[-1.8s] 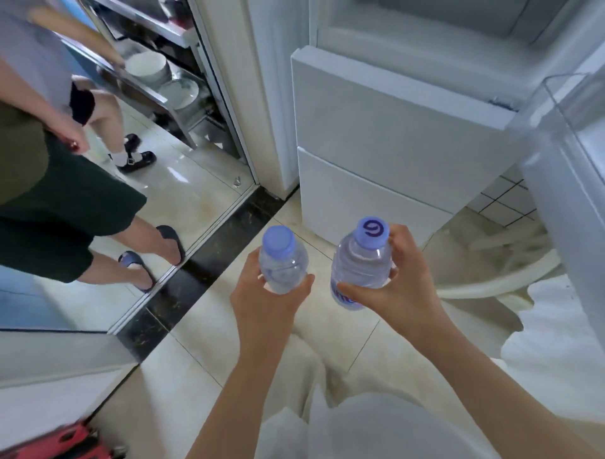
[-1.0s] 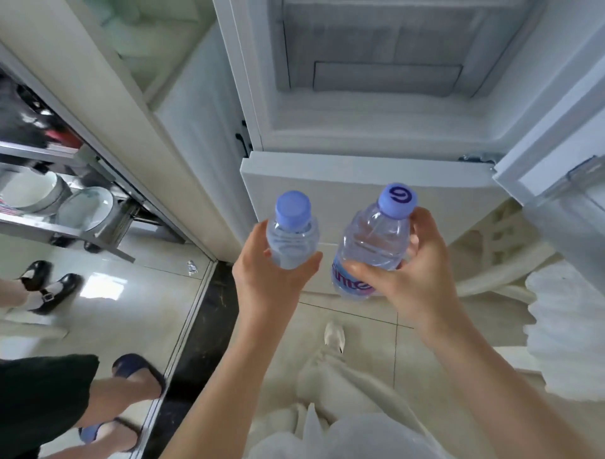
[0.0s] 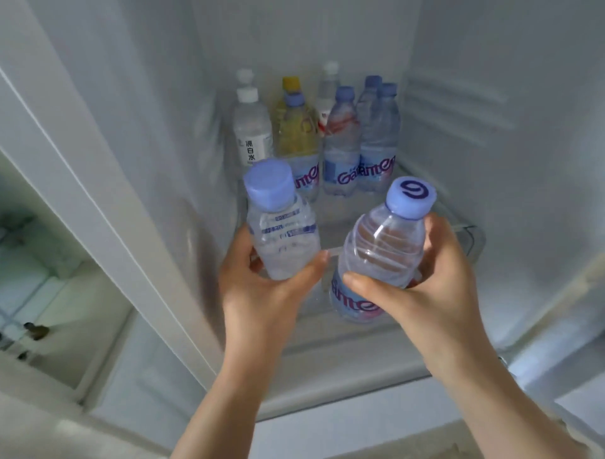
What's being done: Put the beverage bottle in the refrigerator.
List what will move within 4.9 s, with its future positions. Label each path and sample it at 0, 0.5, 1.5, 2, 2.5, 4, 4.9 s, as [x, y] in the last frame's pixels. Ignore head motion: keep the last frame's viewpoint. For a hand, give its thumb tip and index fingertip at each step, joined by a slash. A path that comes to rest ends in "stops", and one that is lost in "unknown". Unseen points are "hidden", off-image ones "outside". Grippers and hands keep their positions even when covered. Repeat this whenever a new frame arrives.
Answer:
blue-capped bottle with white label: [285, 232] [285, 156] [277, 158] [270, 156] [255, 153] [269, 251] hidden
blue-capped Ganten water bottle: [380, 254] [368, 164] [341, 164] [320, 168] [302, 167] [316, 251] hidden
left hand: [326, 259]/[294, 238] [318, 179]/[283, 155] [298, 201]/[263, 167] [288, 203]/[256, 173] [274, 197]/[239, 170] outside unknown
right hand: [347, 279]/[387, 218] [336, 191]/[373, 141] [323, 208]/[349, 158] [309, 213]/[327, 172] [291, 208]/[314, 167] outside unknown

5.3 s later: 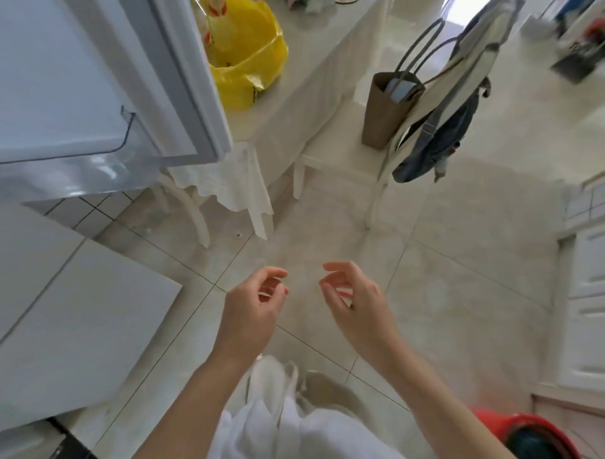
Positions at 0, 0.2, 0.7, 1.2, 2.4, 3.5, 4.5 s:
white-capped water bottle with red label: hidden [197, 29] [197, 29] [197, 29] [197, 29] [207, 26] [241, 4]
white-capped water bottle with red label: [219, 17] [219, 17] [219, 17] [219, 17] [219, 17] [230, 20] outside
left hand: [282, 284]/[290, 278] [308, 238]/[316, 230] [322, 117]/[326, 109] [302, 63]/[302, 54] [207, 19]/[178, 15] [216, 17]/[191, 25] outside/[224, 5]
right hand: [325, 283]/[322, 268] [350, 235]/[346, 224] [349, 109]/[346, 102] [328, 42]/[322, 40] outside [221, 13]/outside outside

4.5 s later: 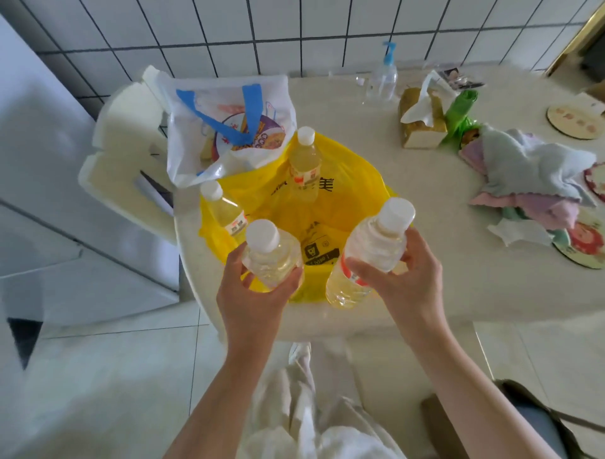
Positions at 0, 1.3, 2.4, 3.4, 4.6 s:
white-capped water bottle with red label: [271, 257] outside outside outside outside
white-capped water bottle with red label: [369, 256] outside outside outside outside
left hand: [300, 267]/[254, 238] outside outside outside outside
right hand: [346, 266]/[378, 225] outside outside outside outside

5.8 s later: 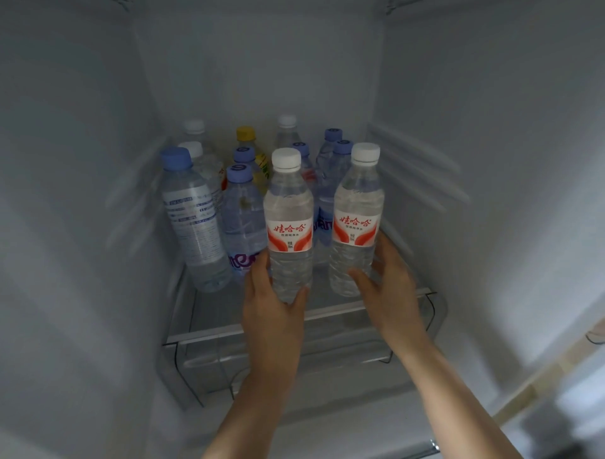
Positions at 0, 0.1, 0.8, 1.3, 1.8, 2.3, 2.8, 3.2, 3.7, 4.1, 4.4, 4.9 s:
white-capped water bottle with red label: [289, 229] [290, 228] [304, 206] [304, 203] [300, 208] [300, 208] hidden hidden hidden hidden hidden hidden
white-capped water bottle with red label: [356, 222] [357, 222] [349, 206] [349, 203] [344, 210] [344, 210] hidden hidden hidden hidden hidden hidden
left hand: [308, 287]/[269, 249] [309, 285]/[271, 246] [320, 263]/[284, 232] [309, 261]/[281, 231] [326, 354]/[329, 335] outside unknown
right hand: [350, 270]/[366, 230] [352, 270]/[367, 229] [327, 257]/[353, 224] [331, 257]/[355, 226] [389, 362]/[397, 336] outside unknown

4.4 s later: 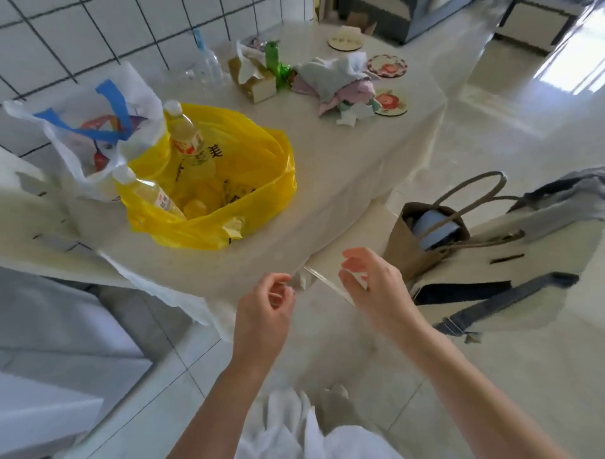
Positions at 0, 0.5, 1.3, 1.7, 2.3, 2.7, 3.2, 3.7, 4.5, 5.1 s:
white-capped water bottle with red label: [151, 197] [151, 197] [151, 197] [146, 194] [156, 197] [166, 195] [171, 183] [192, 269] outside outside
white-capped water bottle with red label: [188, 140] [188, 140] [188, 140] [190, 137] [195, 143] [214, 145] [220, 141] [225, 194] outside outside
left hand: [289, 284]/[293, 278] [212, 231]/[209, 221] [168, 206]/[152, 208] [162, 181]/[120, 189] [173, 186]/[132, 187] [184, 186]/[146, 185] [194, 167]/[151, 180] [219, 241]/[174, 273] outside outside
right hand: [342, 271]/[342, 254] [279, 205]/[276, 195] [210, 145]/[214, 132] [185, 135]/[192, 112] [184, 147]/[190, 124] [203, 151]/[201, 126] [212, 139]/[204, 110] [227, 203]/[206, 170] outside outside

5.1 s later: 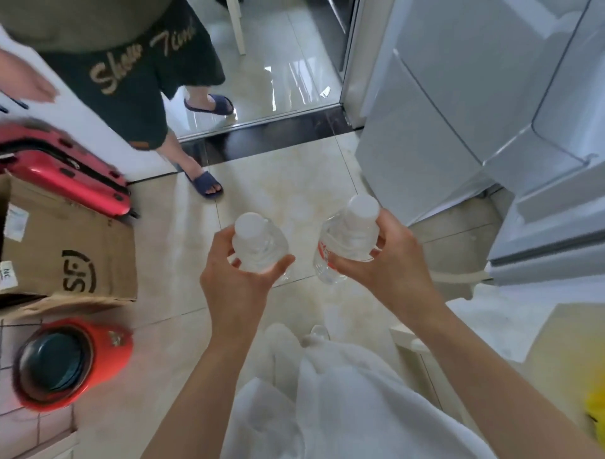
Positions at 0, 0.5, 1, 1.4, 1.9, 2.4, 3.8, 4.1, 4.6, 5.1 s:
white-capped water bottle with red label: [259, 244] [279, 94] outside outside outside outside outside outside outside outside
white-capped water bottle with red label: [346, 240] [339, 92] outside outside outside outside outside outside outside outside
left hand: [296, 256]/[248, 227] [302, 109]/[273, 72] [363, 1]/outside outside outside outside outside outside outside outside
right hand: [323, 256]/[347, 214] [322, 114]/[346, 92] outside outside outside outside outside outside outside outside

